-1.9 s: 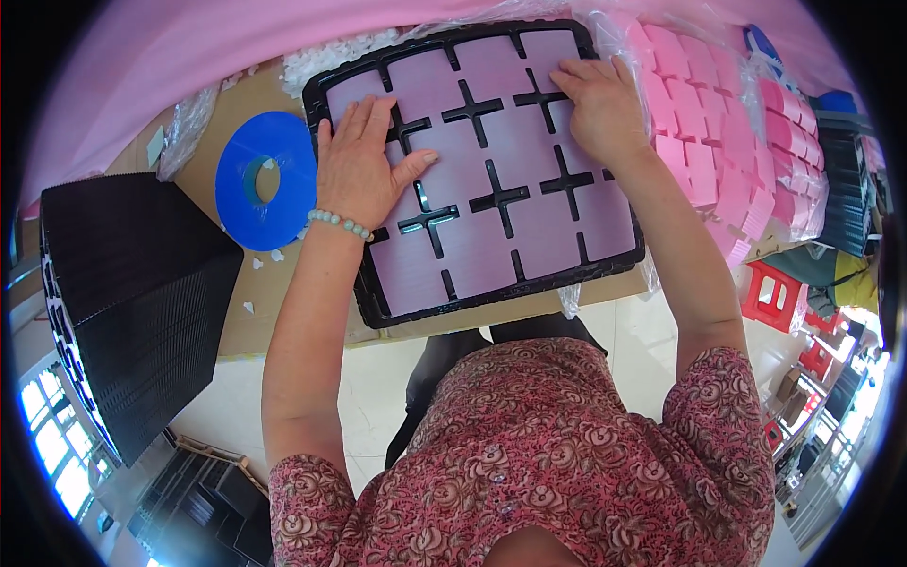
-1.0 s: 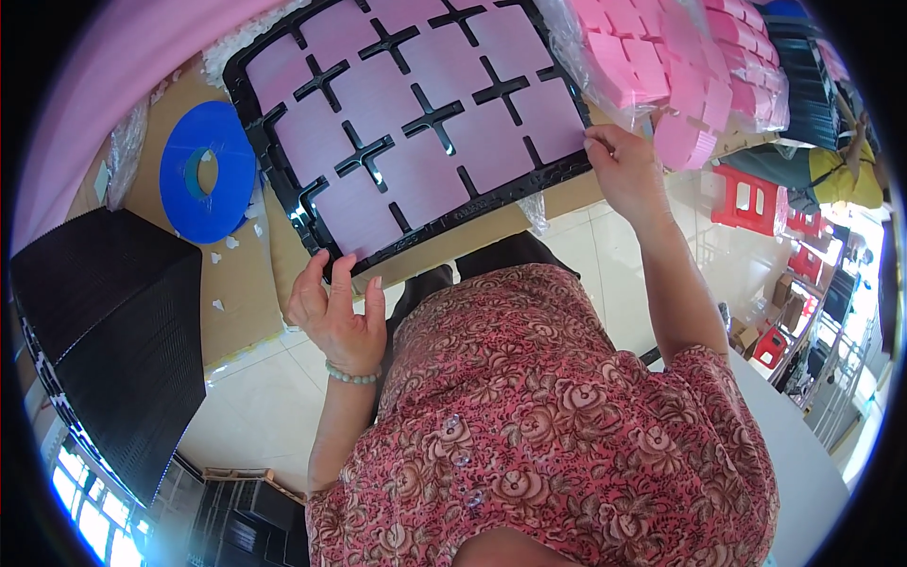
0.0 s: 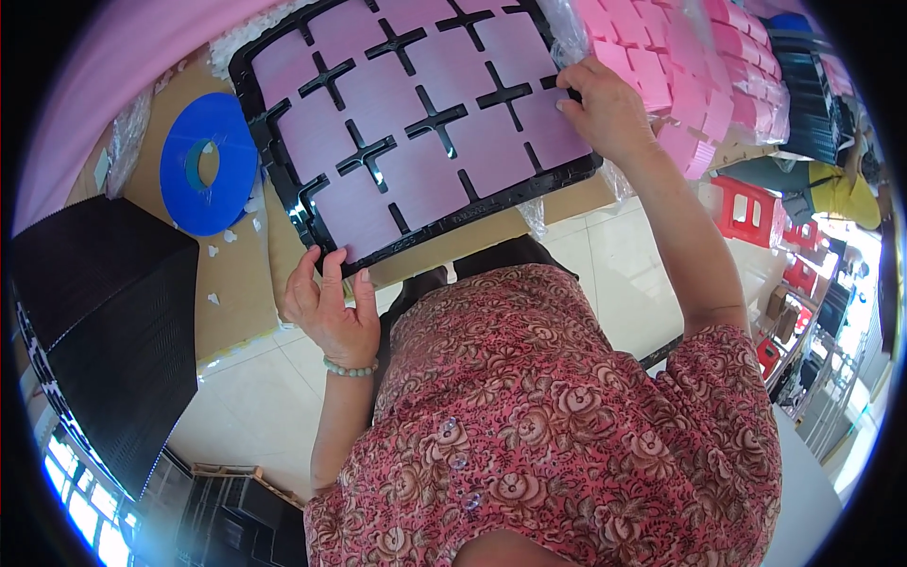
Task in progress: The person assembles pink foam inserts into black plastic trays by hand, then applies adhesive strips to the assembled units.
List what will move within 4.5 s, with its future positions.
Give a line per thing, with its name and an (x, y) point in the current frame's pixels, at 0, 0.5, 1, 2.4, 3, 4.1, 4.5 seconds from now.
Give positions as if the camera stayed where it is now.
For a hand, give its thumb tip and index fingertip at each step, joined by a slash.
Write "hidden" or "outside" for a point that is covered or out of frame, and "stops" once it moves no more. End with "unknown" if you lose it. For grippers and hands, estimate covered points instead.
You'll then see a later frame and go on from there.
pink foam insert sheet: (411, 102) (411, 102) (416, 95) (394, 95) (406, 74) (414, 87) (426, 109)
left hand: (361, 271)/(341, 249) (359, 269)/(340, 251) (365, 254)/(350, 237) (420, 209)/(377, 167) (345, 179)/(335, 172) (363, 229)/(352, 216) (248, 111)/(256, 83)
right hand: (567, 99)/(563, 83) (605, 135)/(592, 133) (599, 143)/(586, 144) (539, 50)/(528, 59) (534, 29)/(527, 34) (556, 110)/(552, 94) (531, 2)/outside

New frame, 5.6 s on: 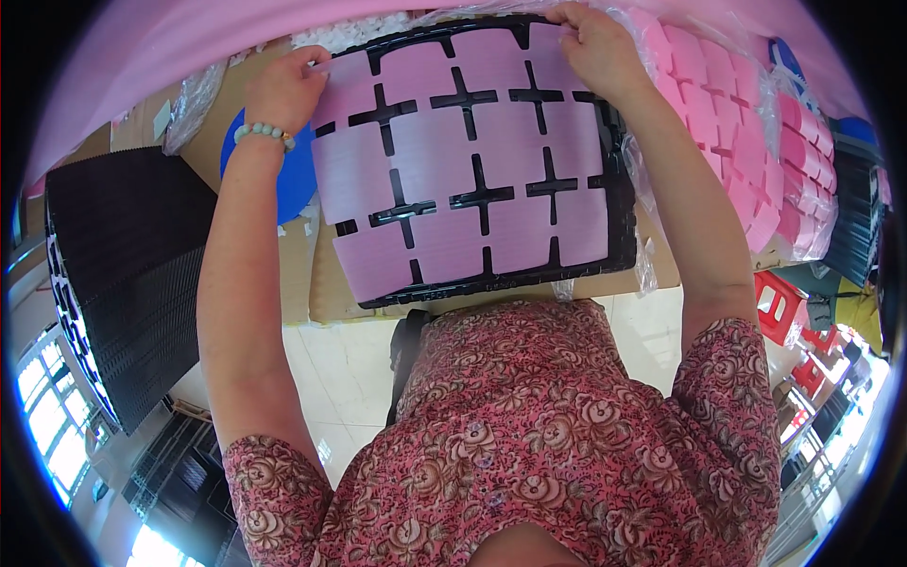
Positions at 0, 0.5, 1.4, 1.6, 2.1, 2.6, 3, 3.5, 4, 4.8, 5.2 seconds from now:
pink foam insert sheet: (471, 146) (477, 142) (477, 146) (472, 147) (477, 151) (482, 145) (313, 207) (76, 333) (79, 325) (85, 317) (85, 317)
black plastic tray: (471, 149) (471, 149) (471, 149) (471, 149) (471, 149) (480, 152) (336, 199) (84, 330) (86, 322) stops
left hand: (319, 73)/(323, 63) (327, 71)/(338, 48) (394, 92)/(382, 71) (387, 97)/(370, 78) (404, 257)/(398, 245) (311, 209)/(330, 210) (157, 368)/(189, 304) (78, 410)/(103, 373) (90, 406)/(108, 368) (325, 268)/(313, 256) (315, 247)/(338, 227)
right hand: (570, 32)/(561, 19) (572, 32)/(561, 22) (583, 59)/(566, 43) (598, 81)/(579, 62) (627, 229)/(604, 204) (647, 189)/(632, 149) (706, 264)/(718, 144) (85, 213)/(73, 134) (96, 228)/(67, 161) (451, 171)/(443, 133) (391, 281)/(379, 247)

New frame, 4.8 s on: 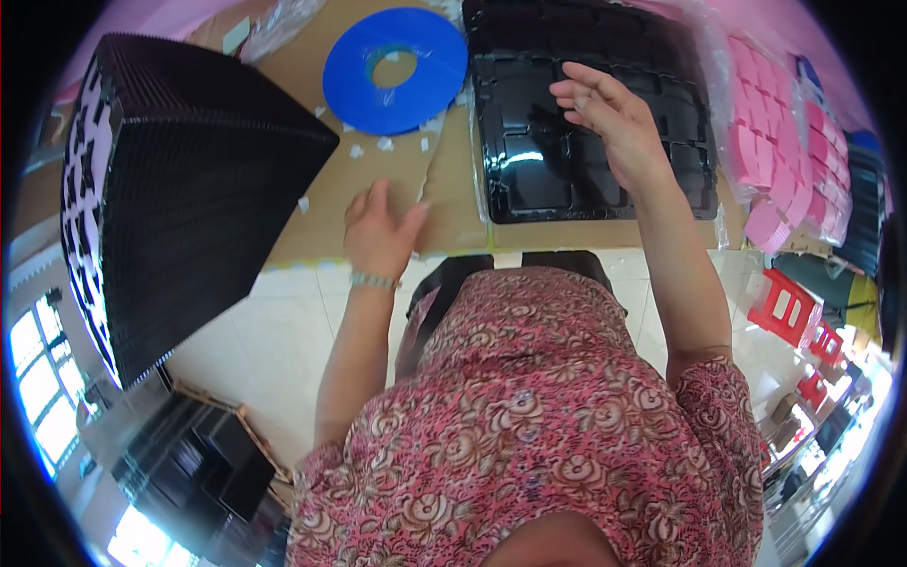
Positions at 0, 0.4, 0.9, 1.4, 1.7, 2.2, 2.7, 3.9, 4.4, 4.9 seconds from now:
white adhesive tab strip: (425, 181) (445, 188) (507, 179) (517, 154) (512, 153) (474, 168) (476, 179) (451, 129) (485, 118) (521, 115)
small white adhesive tab: hidden hidden hidden hidden (519, 160) (514, 39) (499, 28) hidden hidden hidden
left hand: (399, 204)/(383, 192) (415, 156)/(441, 142) (469, 162)/(505, 145) (488, 125)/(498, 132) (491, 125)/(497, 130) (435, 145)/(442, 141) (452, 161)/(454, 146) (420, 120)/(406, 99) (456, 125)/(436, 89) (499, 121)/(494, 95)
right hand: (576, 96)/(562, 67) (501, 201)/(484, 169) (525, 217)/(482, 224) (551, 193)/(524, 193) (535, 169)/(532, 158) (523, 30)/(519, 29) (504, 23)/(504, 16) (491, 79)/(489, 58) (523, 161)/(530, 108) (547, 154)/(554, 105)

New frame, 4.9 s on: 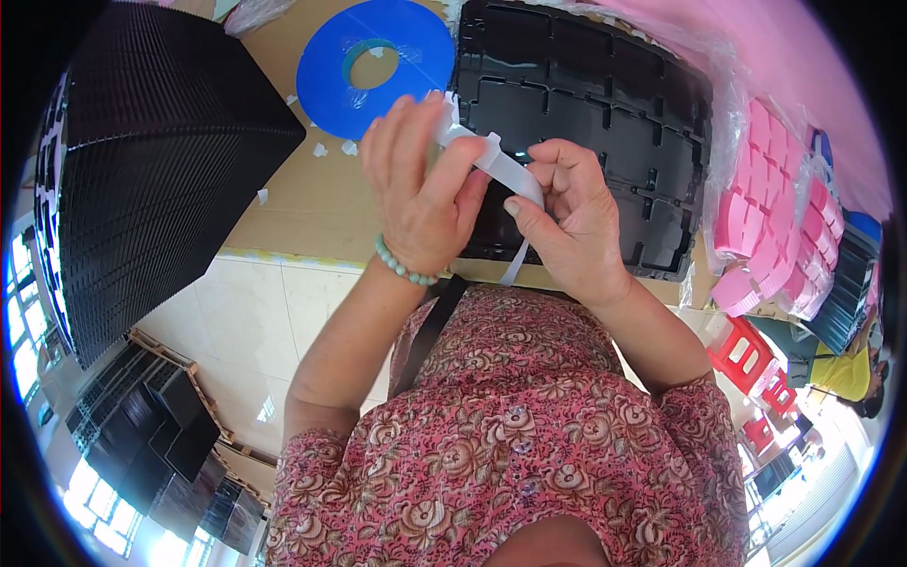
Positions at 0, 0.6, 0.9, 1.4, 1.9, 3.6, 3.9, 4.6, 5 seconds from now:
white adhesive tab strip: (493, 159) (517, 58) (528, 80) (528, 85) (545, 91) (395, 230) (386, 217) (385, 214) (393, 217)
small white adhesive tab: hidden hidden hidden hidden hidden (481, 210) (469, 217) (459, 228) (459, 228)
left hand: (468, 158)/(466, 133) (498, 67)/(483, 89) (498, 58)/(481, 77) (490, 69)/(483, 83) (495, 64)/(478, 72) (412, 258)/(422, 226) (393, 244)/(407, 203) (385, 233)/(401, 196) (394, 242)/(407, 199)
right hand: (513, 203)/(534, 152) (517, 34)/(520, 30) (501, 35)/(504, 26) (506, 46)/(496, 30) (529, 46)/(524, 32) (503, 205)/(505, 202) (492, 204)/(498, 190) (405, 315)/(412, 306) (420, 322)/(426, 303)

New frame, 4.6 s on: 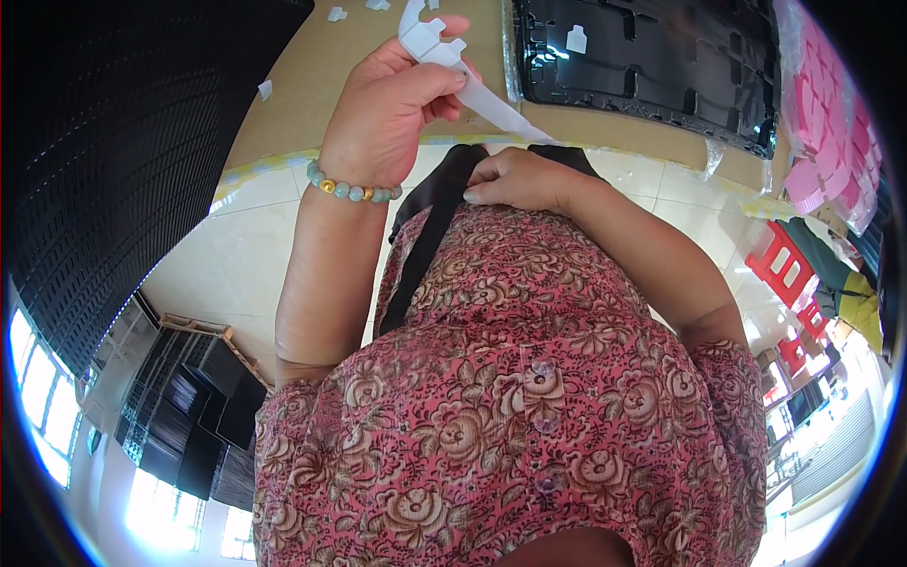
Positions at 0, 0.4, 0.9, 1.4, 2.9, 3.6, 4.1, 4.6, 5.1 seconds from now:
white adhesive tab strip: (442, 60) (453, 61) (556, 41) (552, 23) (293, 72) (435, 35) stops
small white adhesive tab: hidden hidden (568, 68) outside hidden hidden outside stops
small white adhesive tab: hidden hidden hidden hidden (730, 128) (724, 114) (720, 112) stops
left hand: (452, 71)/(465, 29) (467, 82)/(474, 33) (563, 70)/(572, 49) (481, 22)/(511, 40) (264, 88)/(288, 98) (267, 124)/(269, 110) (321, 98)/(329, 76) (394, 52)/(410, 37) (615, 87)/(634, 85)
right hand: (469, 201)/(472, 193) (497, 201)/(499, 178) (591, 83)/(589, 70) (766, 2)/outside (734, 138)/(738, 141) (719, 150)/(719, 123) (727, 150)/(727, 125) (728, 125)/(728, 114) (730, 128)/(731, 124)

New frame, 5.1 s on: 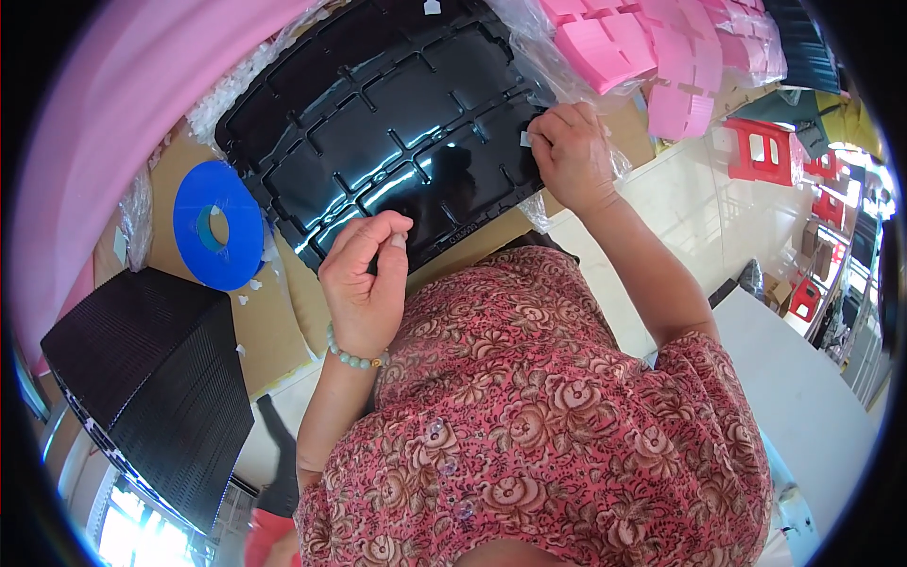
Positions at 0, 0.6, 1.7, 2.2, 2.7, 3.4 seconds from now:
small white adhesive tab: (341, 256) (341, 256) (341, 256) (341, 256) (414, 192) hidden
small white adhesive tab: (432, 7) (432, 7) (428, 192) hidden hidden hidden
small white adhesive tab: (526, 139) (452, 96) (435, 208) (396, 267) (374, 269) hidden
left hand: (393, 237)/(402, 224) (446, 213)/(449, 203) (421, 213)/(434, 199) (389, 270)/(399, 260) (366, 274)/(374, 263) (265, 47)/(262, 54)
right hand: (545, 135)/(542, 131) (479, 109)/(470, 106) (452, 168)/(447, 168) (410, 208)/(401, 208) (443, 187)/(434, 183) (311, 14)/(314, 12)

